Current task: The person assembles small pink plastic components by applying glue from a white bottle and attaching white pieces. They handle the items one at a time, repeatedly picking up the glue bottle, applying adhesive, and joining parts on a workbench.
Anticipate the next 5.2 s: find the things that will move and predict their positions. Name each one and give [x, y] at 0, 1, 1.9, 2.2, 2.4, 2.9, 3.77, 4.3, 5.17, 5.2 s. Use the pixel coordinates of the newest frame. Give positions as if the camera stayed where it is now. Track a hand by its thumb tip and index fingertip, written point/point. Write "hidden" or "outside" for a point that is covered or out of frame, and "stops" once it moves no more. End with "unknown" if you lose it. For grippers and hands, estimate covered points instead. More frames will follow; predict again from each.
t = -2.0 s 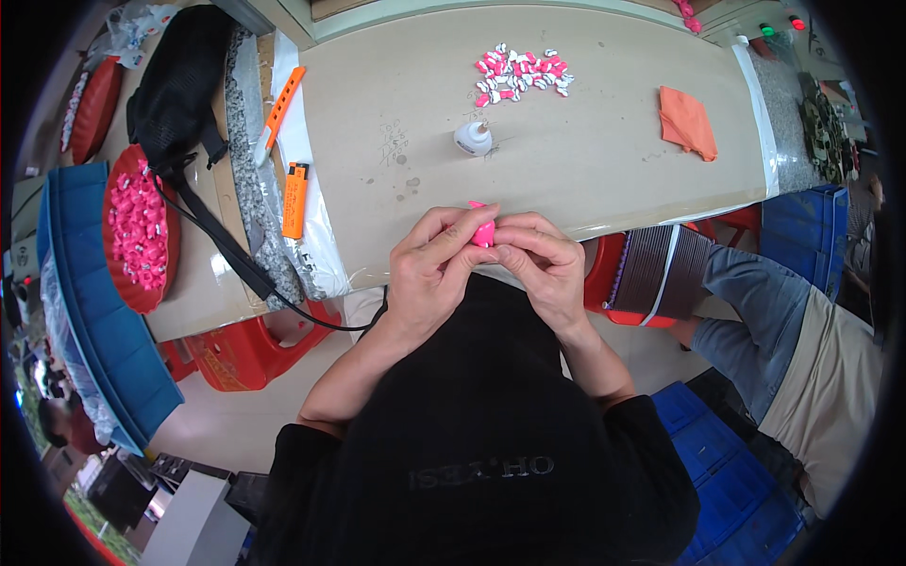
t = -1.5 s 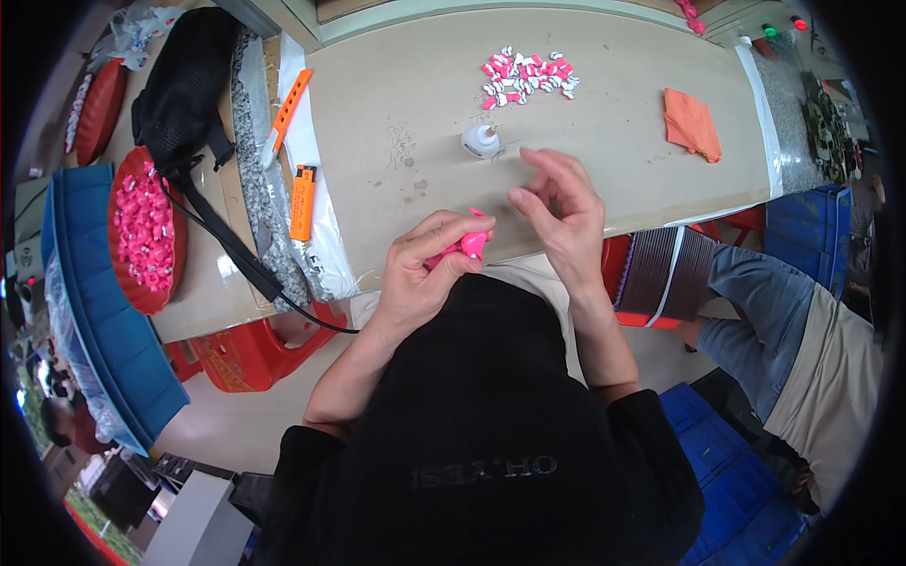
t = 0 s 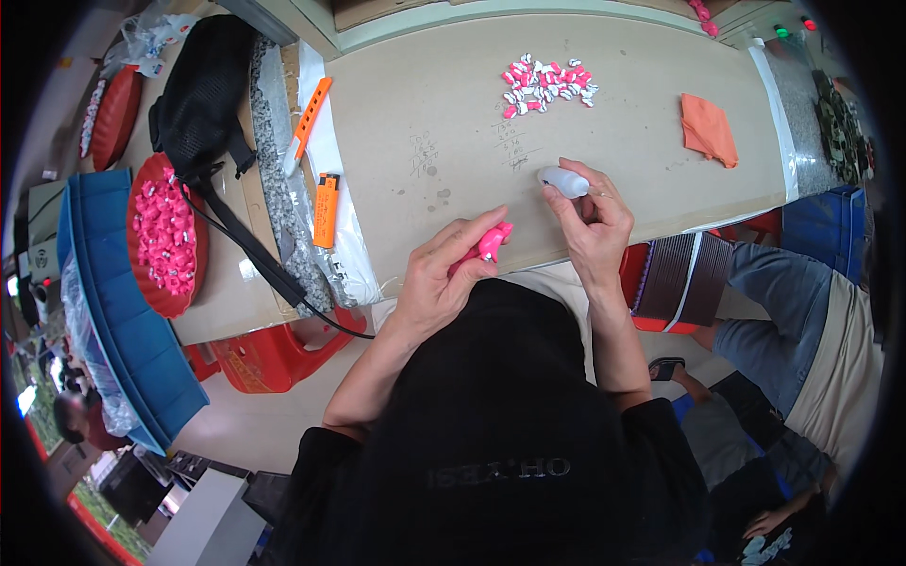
white glue bottle: [565, 183] [570, 183] [557, 187] [555, 193] [556, 195] [554, 186] [566, 181] [517, 201] [568, 251] [568, 250]
pink plastic toy body: hidden hidden hidden hidden hidden hidden [436, 182] [475, 219] stops
left hand: [502, 265]/[500, 209] [155, 224]/[141, 209] outside outside outside outside [459, 200]/[420, 152] [460, 227]/[474, 208] [475, 234]/[468, 205] [475, 234]/[468, 205]
right hand: [550, 191]/[563, 165] [557, 191]/[569, 167] [547, 196]/[560, 170] [544, 199]/[561, 176] [545, 200]/[562, 177] [546, 192]/[562, 170] [553, 188]/[566, 168] [493, 212]/[506, 177] [541, 263]/[560, 220] [539, 262]/[558, 220]

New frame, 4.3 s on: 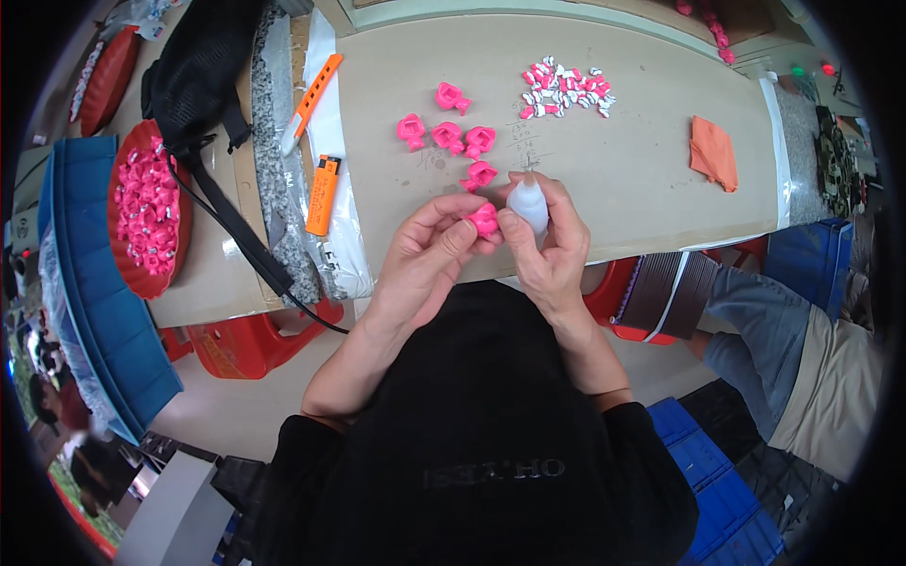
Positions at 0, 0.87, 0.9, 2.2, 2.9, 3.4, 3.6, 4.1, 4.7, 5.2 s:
white glue bottle: [527, 205] [575, 262] [575, 260] [573, 254] [572, 258] [595, 226] [562, 188] [525, 163] stops
pink plastic toy body: [484, 219] [478, 219] [478, 219] [472, 217] [479, 219] [478, 216] [480, 219] [481, 221] [495, 233] [506, 241]
left hand: [468, 227]/[484, 208] [479, 235]/[475, 204] [479, 235]/[475, 204] [474, 234]/[472, 201] [479, 235]/[478, 205] [477, 234]/[473, 204] [479, 235]/[474, 205] [480, 238]/[479, 207] [493, 252]/[496, 220] [504, 259]/[507, 227]
right hand: [501, 214]/[517, 179] [549, 271]/[570, 229] [547, 270]/[568, 228] [550, 260]/[564, 225] [546, 266]/[563, 228] [573, 234]/[596, 193] [546, 196]/[559, 165] [578, 149]/[580, 130] [577, 197]/[581, 183] [589, 197]/[578, 185]

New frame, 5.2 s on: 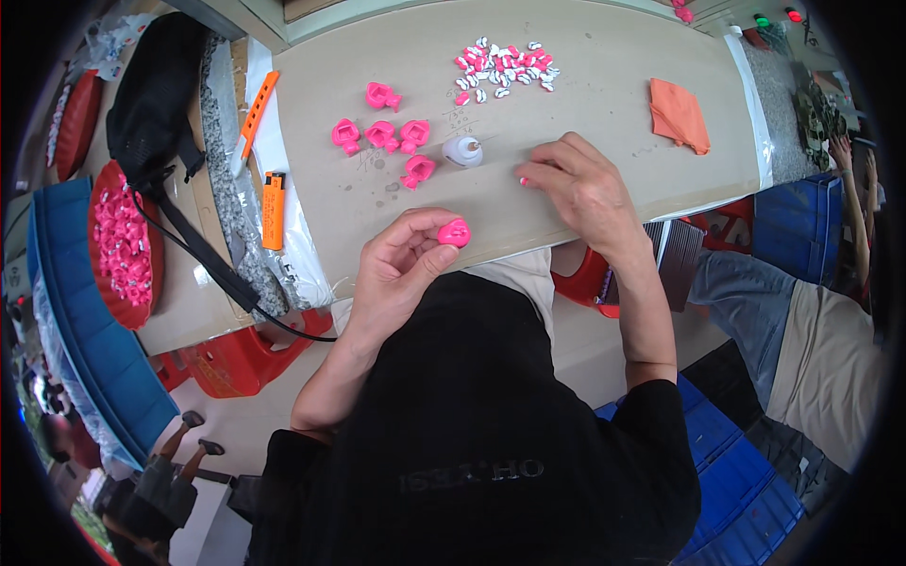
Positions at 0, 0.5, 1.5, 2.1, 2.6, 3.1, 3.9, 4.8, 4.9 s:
white glue bottle: [462, 151] [462, 151] [462, 151] [462, 151] [462, 151] [462, 151] [462, 153] [492, 195] [496, 190]
pink plastic toy body: [454, 233] [467, 239] [477, 252] [473, 252] [472, 251] [468, 250] [432, 230] [421, 243] [422, 245]
pink plastic toy body: [418, 171] [418, 171] [418, 171] [418, 171] [418, 171] [418, 171] [418, 171] [451, 210] [453, 208]
tiny pink and white toy shoe: [525, 181] [482, 231] [489, 248] hidden hidden hidden [447, 232] hidden hidden
left hand: [454, 252]/[454, 219] [467, 251]/[463, 221] [468, 255]/[480, 231] [467, 259]/[475, 229] [465, 258]/[473, 228] [459, 255]/[469, 227] [424, 231]/[437, 212] [459, 222]/[446, 175] [458, 227]/[449, 177]
right hand: [542, 177]/[527, 166] [493, 242]/[492, 226] [492, 252]/[487, 243] [490, 250]/[482, 239] [488, 250]/[479, 238] [484, 248]/[475, 239] [465, 176]/[480, 131] [460, 213]/[480, 177] [462, 211]/[479, 177]

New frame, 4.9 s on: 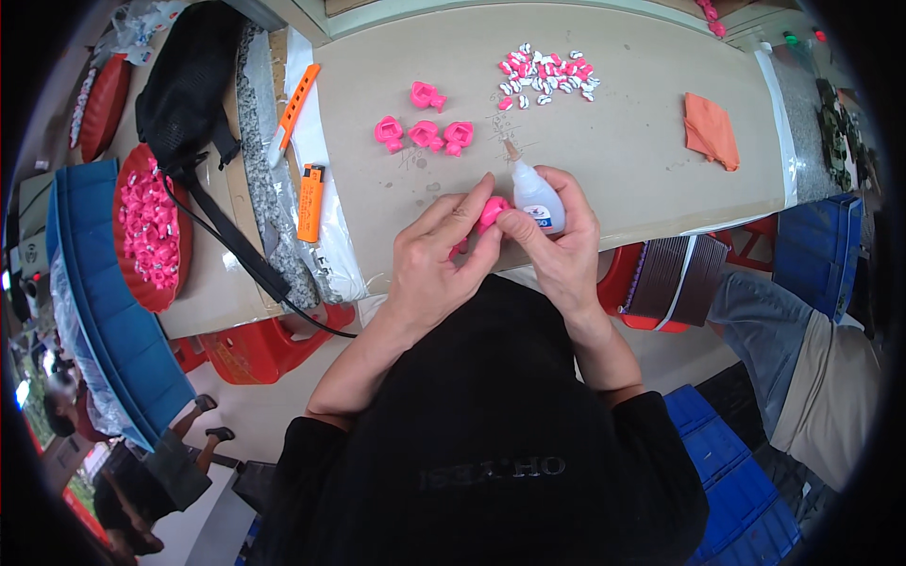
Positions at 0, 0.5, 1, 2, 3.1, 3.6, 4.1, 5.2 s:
white glue bottle: [537, 197] [549, 210] [571, 254] [566, 247] [520, 167] [500, 165] stops
pink plastic toy body: [460, 246] [433, 239] [427, 240] [423, 237] [429, 247] [431, 243] [451, 257] hidden
pink plastic toy body: [494, 212] [473, 221] [464, 221] [459, 218] [464, 225] [463, 224] [496, 248] [505, 248]
tiny pink and white toy shoe: hidden [540, 100] [540, 100] [540, 100] [540, 100] [542, 101] [526, 248] hidden
left hand: [496, 231]/[490, 181] [488, 244]/[477, 212] [483, 236]/[467, 212] [477, 235]/[463, 209] [479, 246]/[468, 214] [468, 248]/[465, 212] [503, 269]/[495, 236] [505, 257]/[511, 225]
right hand: [502, 215]/[519, 182] [520, 224]/[537, 183] [542, 264]/[562, 224] [539, 259]/[557, 220] [510, 186]/[521, 151] [556, 107]/[552, 92] [538, 252]/[532, 238] [522, 254]/[517, 247]

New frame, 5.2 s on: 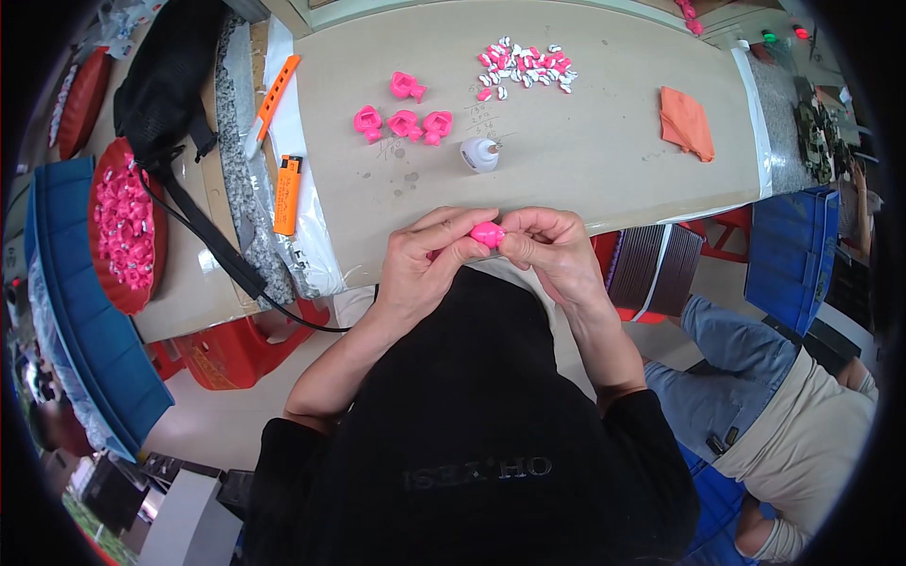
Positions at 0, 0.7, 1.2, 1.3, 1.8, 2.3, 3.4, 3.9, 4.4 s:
pink plastic toy body: [486, 235] [489, 242] [487, 238] [489, 240] [490, 242] [486, 238] [476, 239] [457, 225] [447, 224]
tiny pink and white toy shoe: hidden hidden hidden hidden hidden hidden [486, 248] [453, 239] [440, 239]
left hand: [485, 245]/[490, 213] [483, 246]/[493, 220] [484, 247]/[490, 217] [484, 245]/[491, 217] [485, 247]/[492, 219] [486, 248]/[492, 217] [483, 248]/[491, 214] [448, 235]/[470, 201] [432, 236]/[458, 197]
right hand: [503, 242]/[497, 235] [507, 242]/[500, 231] [506, 237]/[498, 228] [506, 241]/[500, 231] [506, 240]/[501, 233] [505, 236]/[497, 231] [497, 251]/[493, 239] [498, 194]/[512, 155] [480, 177]/[494, 141]

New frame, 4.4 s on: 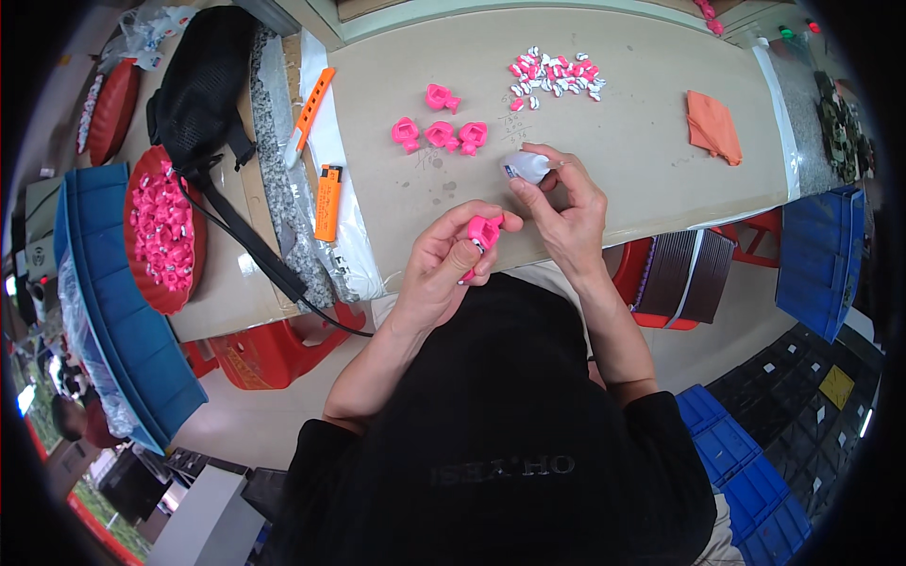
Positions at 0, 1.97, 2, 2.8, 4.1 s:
white glue bottle: [525, 167] [545, 193] [547, 192] [582, 254] [585, 248]
pink plastic toy body: [405, 134] [512, 221] [516, 220] [483, 221] [485, 221]
left hand: [470, 243]/[495, 206] [510, 239]/[505, 189] [513, 240]/[510, 192] [496, 239]/[483, 208] [500, 239]/[483, 208]
right hand: [515, 186]/[528, 151] [524, 202]/[542, 163] [524, 200]/[543, 161] [554, 266]/[573, 231] [561, 255]/[575, 230]

